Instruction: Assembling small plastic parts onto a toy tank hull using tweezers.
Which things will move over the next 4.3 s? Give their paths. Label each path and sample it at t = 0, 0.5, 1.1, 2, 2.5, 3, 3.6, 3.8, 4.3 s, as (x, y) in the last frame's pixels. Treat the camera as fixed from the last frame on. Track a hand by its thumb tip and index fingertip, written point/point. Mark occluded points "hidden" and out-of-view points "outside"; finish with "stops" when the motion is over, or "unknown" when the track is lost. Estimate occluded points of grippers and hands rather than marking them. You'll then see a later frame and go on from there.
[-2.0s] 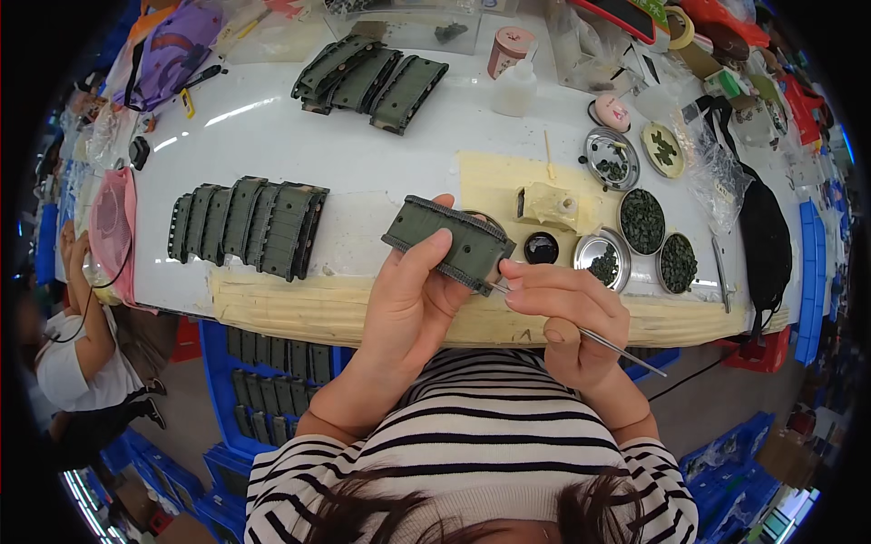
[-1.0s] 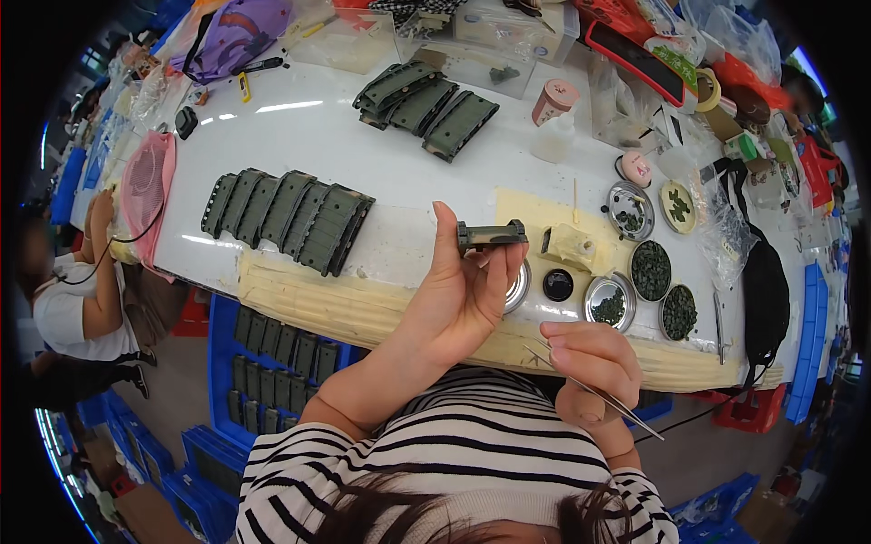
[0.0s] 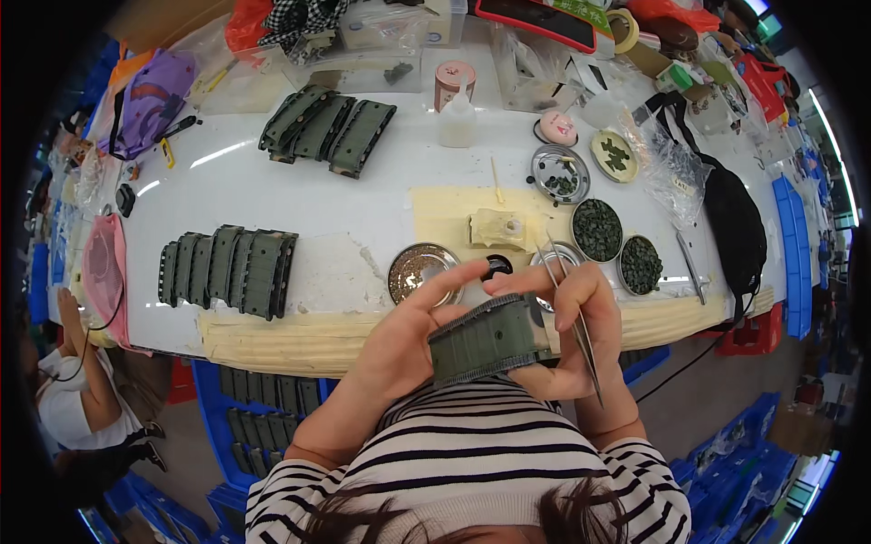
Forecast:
green toy tank hull: (489, 340) (458, 318) (453, 310) (445, 301) (447, 297) (427, 286) (451, 301) (457, 303) (461, 305)
metal tweezers: (574, 320) (623, 252) (615, 250) (593, 326) (545, 358) (525, 378) (549, 328) (541, 331) (535, 336)
left hand: (425, 340)/(474, 259) (463, 346)/(470, 277) (463, 330)/(465, 270) (454, 312)/(416, 232) (442, 308)/(459, 319) (435, 293)/(447, 307) (455, 315)/(403, 229) (458, 320)/(428, 237) (461, 324)/(441, 246)
right hand: (501, 372)/(557, 317) (633, 227)/(625, 222) (614, 227)/(618, 226) (522, 295)/(520, 280) (463, 332)/(461, 313) (484, 329)/(466, 304) (509, 275)/(515, 262) (501, 273)/(510, 262) (500, 280)/(505, 265)

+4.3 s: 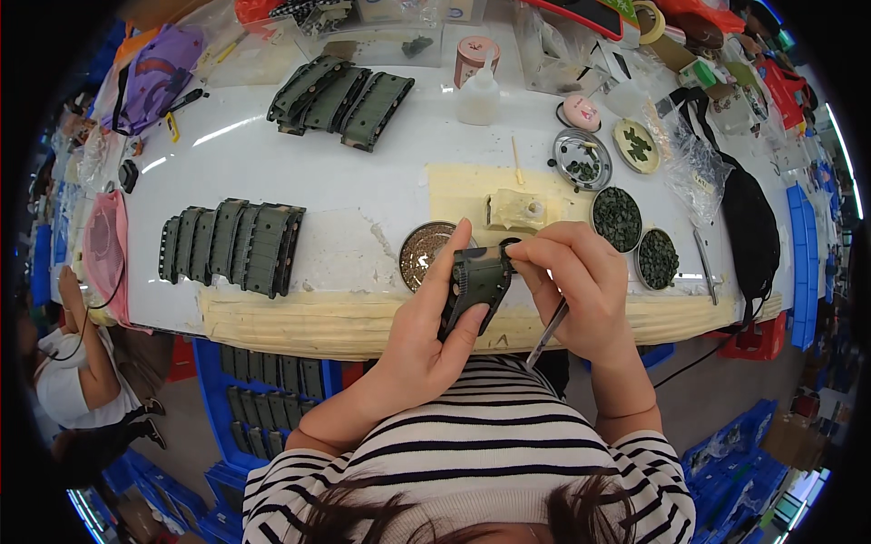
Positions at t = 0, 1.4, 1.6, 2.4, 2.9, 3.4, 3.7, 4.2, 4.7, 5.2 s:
green toy tank hull: (476, 288) (472, 285) (472, 285) (472, 285) (476, 291) (462, 289) (381, 256) (418, 269) (424, 273) (459, 276)
metal tweezers: (553, 325) (674, 274) (667, 273) (677, 286) (581, 331) (608, 316) (655, 301) (579, 282) (597, 295) (578, 339)
right hand: (518, 264)/(525, 249) (663, 269)/(664, 253) (660, 266)/(660, 252) (649, 253)/(652, 242) (520, 280)/(515, 260) (533, 264)/(529, 246) (599, 249)/(604, 234) (568, 267)/(575, 260) (585, 264)/(595, 256) (507, 304)/(504, 284)

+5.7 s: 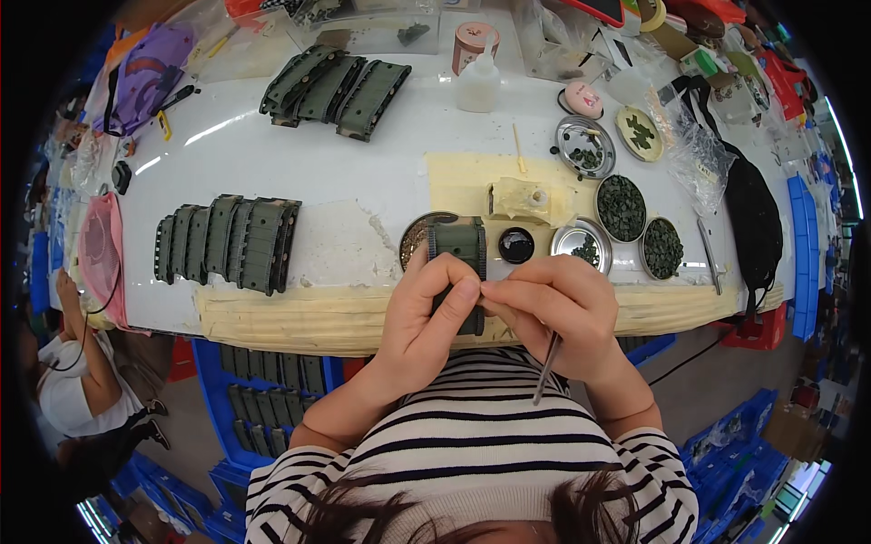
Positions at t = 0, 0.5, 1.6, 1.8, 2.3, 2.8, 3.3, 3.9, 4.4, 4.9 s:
green toy tank hull: (457, 269) (474, 278) (474, 286) (474, 290) (473, 287) (469, 286) (471, 292) (455, 280) (458, 286) (489, 265)
metal tweezers: (550, 359) (555, 343) (526, 358) (543, 358) (583, 353) (577, 317) (576, 319) (619, 250) (589, 273) (541, 301)
left hand: (469, 282)/(477, 301) (480, 297)/(438, 205) (468, 308)/(470, 227) (473, 308)/(475, 224) (477, 302)/(476, 227) (475, 304)/(481, 231) (478, 309)/(487, 237) (455, 283)/(471, 226) (414, 253)/(481, 235) (463, 289)/(490, 230)
right hand: (499, 303)/(492, 285) (505, 278)/(517, 256) (505, 300)/(493, 260) (497, 298)/(495, 262) (518, 306)/(525, 275) (549, 331)/(537, 274) (514, 320)/(509, 284) (575, 226)/(574, 210) (536, 265)/(541, 242) (496, 296)/(490, 275)

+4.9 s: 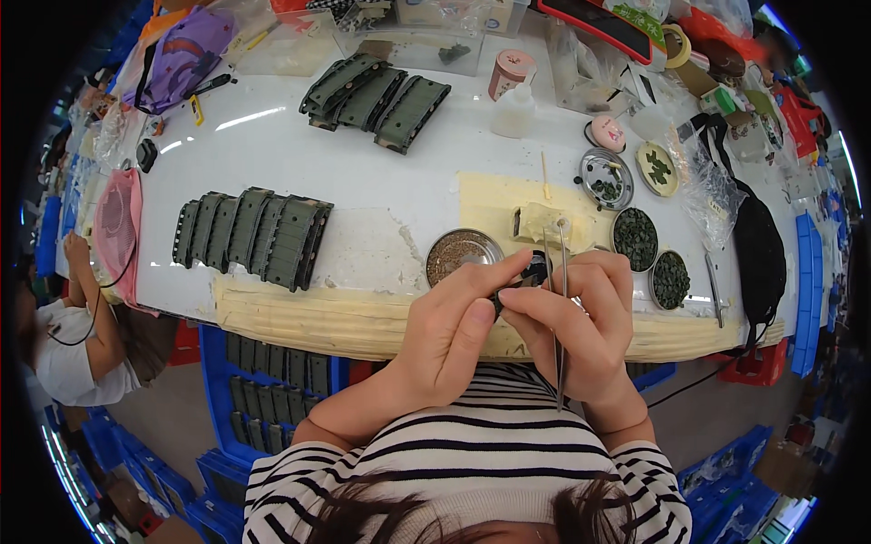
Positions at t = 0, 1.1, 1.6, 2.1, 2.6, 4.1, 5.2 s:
green toy tank hull: (514, 283) (468, 291) (471, 307) (485, 323) (486, 327) (483, 301) (384, 264)
metal tweezers: (559, 320) (621, 270) (635, 283) (611, 287) (608, 288) (601, 291) (618, 274)
thin glue applicator stick: (561, 223) (561, 223) (592, 225) (546, 264) (543, 265) (547, 274) (565, 216)
left hand: (490, 303)/(517, 251) (409, 248)/(484, 235) (438, 248)/(496, 261) (465, 258)/(516, 285) (466, 257)/(516, 287) (512, 316)/(494, 279) (426, 297)/(384, 229)
right hand: (517, 313)/(516, 292) (588, 232)/(597, 210) (596, 232)/(612, 223) (571, 255)/(566, 242) (567, 252)/(563, 242) (572, 261)/(566, 263) (589, 228)/(605, 196)

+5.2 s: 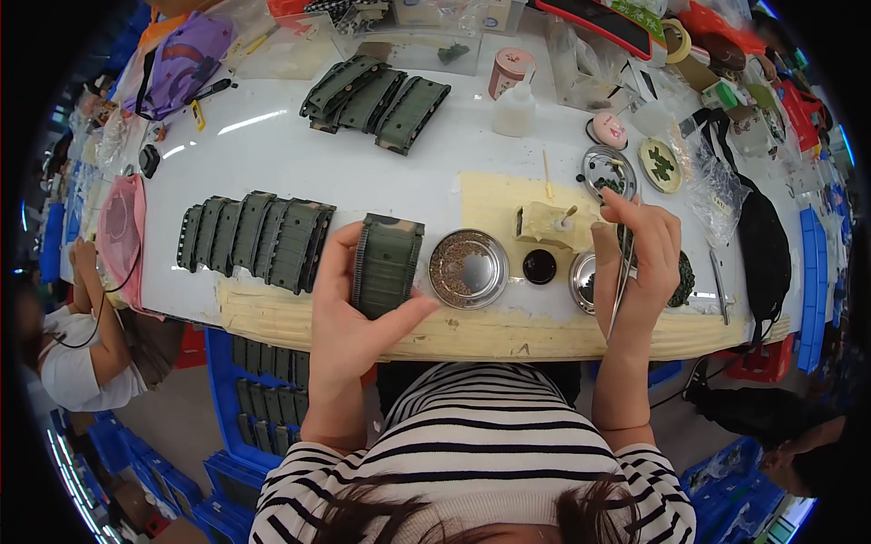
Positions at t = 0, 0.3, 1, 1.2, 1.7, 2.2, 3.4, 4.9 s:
green toy tank hull: (386, 265) (345, 262) (339, 234) (337, 241) stops
metal tweezers: (622, 272) (635, 274) (636, 293) (649, 302) (655, 316) (575, 360) (643, 288) (608, 305)
green toy tank hull: (340, 86) (340, 86) (340, 86) (340, 86) (352, 98) (476, 324) (472, 292) (514, 330)
left hand: (429, 298)/(386, 230) (363, 273)/(330, 230) (353, 235)/(322, 221) (330, 125)/(301, 111) (340, 130)/(312, 89) (489, 371)/(482, 246) (473, 292)/(464, 229) (508, 283)/(520, 325)
right hand: (592, 226)/(607, 194) (606, 241)/(615, 216) (582, 271)/(610, 236) (593, 297)/(625, 245) (588, 312)/(626, 287) (498, 375)/(556, 348) (615, 273)/(609, 271) (556, 317)/(544, 307)

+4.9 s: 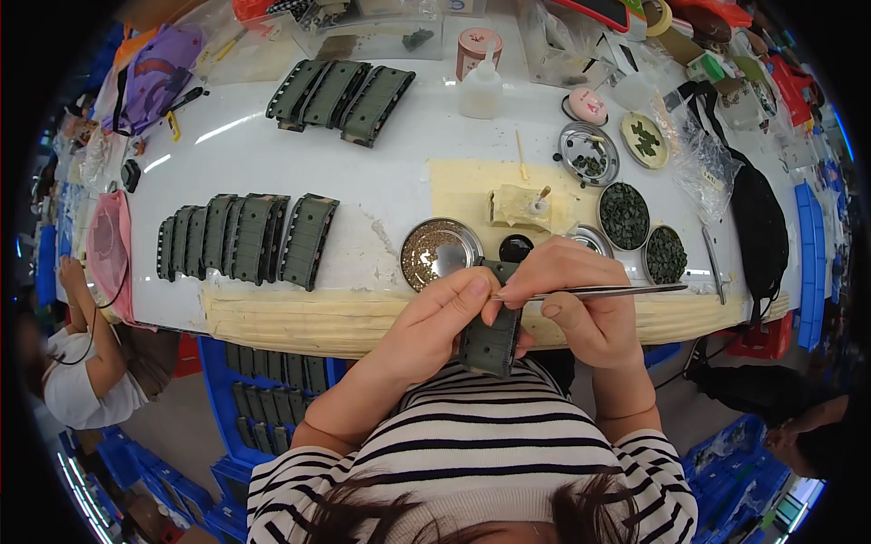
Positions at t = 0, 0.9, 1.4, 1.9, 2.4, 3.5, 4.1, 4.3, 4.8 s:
metal tweezers: (588, 291) (586, 294) (584, 292) (581, 289) (601, 274) (583, 273) (587, 300) (583, 299) (578, 296)
green toy tank hull: (490, 321) (479, 293) (475, 287) (471, 281) (465, 272) (411, 264) (427, 269) stops
left hand: (481, 272)/(497, 316) (466, 268)/(496, 288) (473, 271)/(499, 282) (470, 270)/(495, 270) (464, 268)/(444, 206) (399, 253)/(404, 218) (417, 256)/(426, 227) stops
right hand: (531, 306)/(518, 297) (528, 291)/(511, 278) (525, 284)/(508, 275) (527, 279)/(506, 270) (571, 256)/(532, 259) (539, 254)/(537, 254) (531, 293)/(507, 281) stops

